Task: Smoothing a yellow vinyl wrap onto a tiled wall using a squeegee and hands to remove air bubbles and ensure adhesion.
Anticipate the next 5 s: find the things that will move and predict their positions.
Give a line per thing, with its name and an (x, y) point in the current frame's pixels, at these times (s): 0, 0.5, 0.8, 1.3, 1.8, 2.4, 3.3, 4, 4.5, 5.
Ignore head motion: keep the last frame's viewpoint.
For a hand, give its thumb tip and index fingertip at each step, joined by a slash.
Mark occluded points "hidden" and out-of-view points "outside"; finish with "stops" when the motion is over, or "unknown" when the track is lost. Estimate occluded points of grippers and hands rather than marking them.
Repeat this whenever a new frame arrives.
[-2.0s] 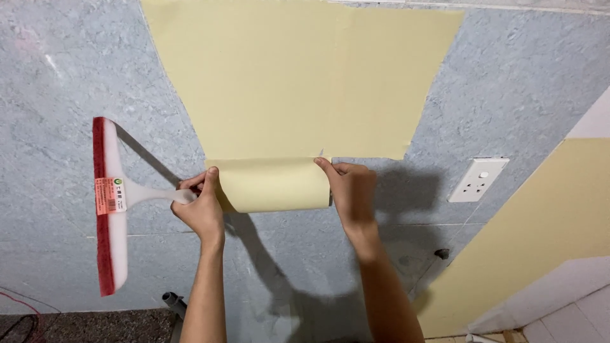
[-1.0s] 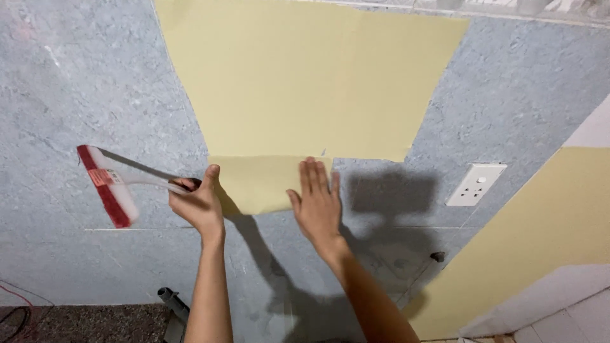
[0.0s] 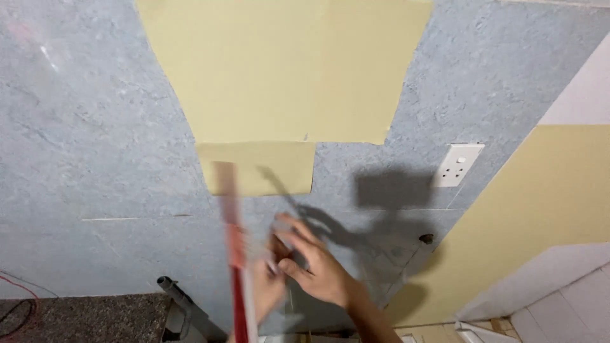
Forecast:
red and white squeegee: (242, 250) (306, 201) (318, 168) (315, 171) (264, 174) (305, 188) (329, 182) (255, 196) (288, 193) (294, 218)
left hand: (281, 263)/(276, 277) (254, 275)/(242, 247) (243, 304)/(244, 293) (253, 191)/(255, 165) (253, 191)/(221, 155) (250, 191)/(219, 154) (247, 195)/(217, 155) (213, 154)/(174, 104) (220, 155)/(175, 100) (212, 157)/(173, 103)
right hand: (279, 263)/(269, 231) (343, 223)/(334, 220) (335, 170)/(366, 174) (338, 171)/(354, 174) (287, 184)/(298, 185) (331, 206)/(329, 210) (348, 194)/(359, 202) (262, 224)/(255, 236) (307, 199)/(310, 210) (304, 240)/(300, 247)

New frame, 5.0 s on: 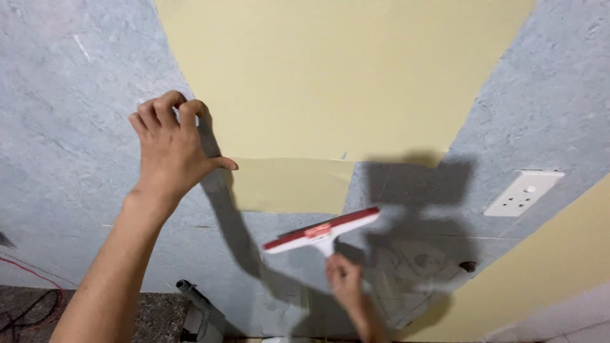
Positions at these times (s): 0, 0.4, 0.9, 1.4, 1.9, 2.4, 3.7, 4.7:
red and white squeegee: (321, 236) (272, 192) (260, 227) (286, 205) (273, 213) (350, 214) (351, 202) (262, 199)
left hand: (236, 172)/(195, 112) (234, 164)/(195, 113) (236, 165)/(195, 111) (237, 165)/(198, 111) (236, 162)/(194, 112) (240, 161)/(196, 110) (241, 165)/(198, 110) (209, 156)/(200, 116)
right hand: (331, 262)/(327, 269) (263, 216)/(251, 226) (254, 251)/(245, 264) (284, 227)/(272, 240) (288, 239)/(291, 253) (376, 224)/(392, 240) (384, 213)/(398, 229) (286, 211)/(302, 223)

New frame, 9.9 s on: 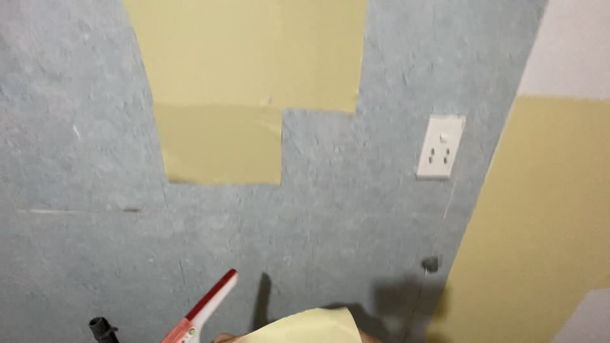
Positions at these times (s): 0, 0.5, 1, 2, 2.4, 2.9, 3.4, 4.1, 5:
red and white squeegee: hidden (182, 332) (202, 238) (235, 150) (232, 134) (235, 135) (229, 127) (238, 124) (156, 258)
curled yellow vinyl sheet: hidden hidden (309, 238) (314, 156) (307, 141) (307, 145) (307, 142) (306, 141) (311, 163)

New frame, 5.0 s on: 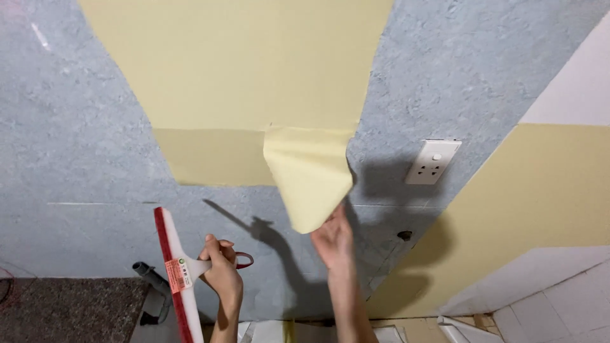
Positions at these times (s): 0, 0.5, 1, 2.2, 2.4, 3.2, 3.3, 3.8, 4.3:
red and white squeegee: (185, 272) (197, 263) (201, 274) (140, 213) (143, 213) (147, 211) (147, 209) (150, 208) (151, 207)
curled yellow vinyl sheet: (308, 175) (352, 283) (280, 316) (228, 205) stops
left hand: (208, 238)/(231, 249) (224, 244)/(251, 235) (205, 285)/(259, 284) (180, 191)/(173, 192) (181, 189)/(175, 192) (186, 186)/(178, 189) stops
right hand: (339, 206)/(329, 191) (370, 285)/(381, 288) (299, 273)/(308, 261) (267, 193)/(278, 191) stops

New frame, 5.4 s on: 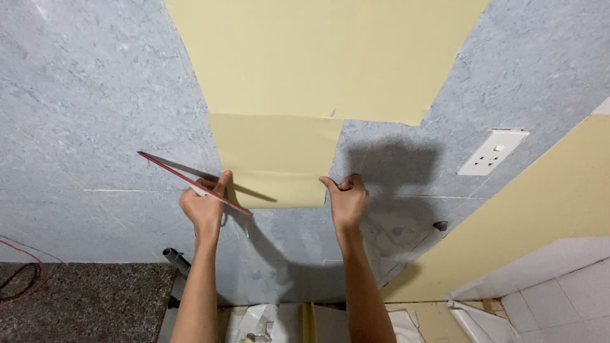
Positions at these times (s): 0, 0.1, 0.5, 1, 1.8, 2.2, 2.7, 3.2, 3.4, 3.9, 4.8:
red and white squeegee: (198, 187) (194, 186) (202, 185) (201, 183) (200, 181) (197, 181) (212, 183) (212, 185) (212, 185) (211, 184) (214, 181)
curled yellow vinyl sheet: (277, 190) (276, 190) (276, 190) (276, 192) (277, 190) (275, 189) (274, 190) (275, 197) (273, 203) (278, 191) (277, 189)
left hand: (233, 173)/(222, 190) (230, 172)/(220, 188) (226, 173)/(220, 196) (228, 172)/(221, 191) (229, 172)/(219, 185) (227, 172)/(218, 186) (226, 173)/(219, 187) (224, 173)/(222, 184) (224, 173)/(222, 185) (223, 172)/(219, 186) (220, 191)/(226, 196)
right hand: (322, 180)/(342, 188) (322, 180)/(342, 189) (278, 202)/(281, 199) (302, 198)/(332, 191) (319, 178)/(325, 179) (323, 179)/(332, 186) (310, 180)/(304, 191) (286, 212)/(324, 191) (290, 205)/(303, 199) (314, 182)/(320, 179) (317, 179)/(321, 195)

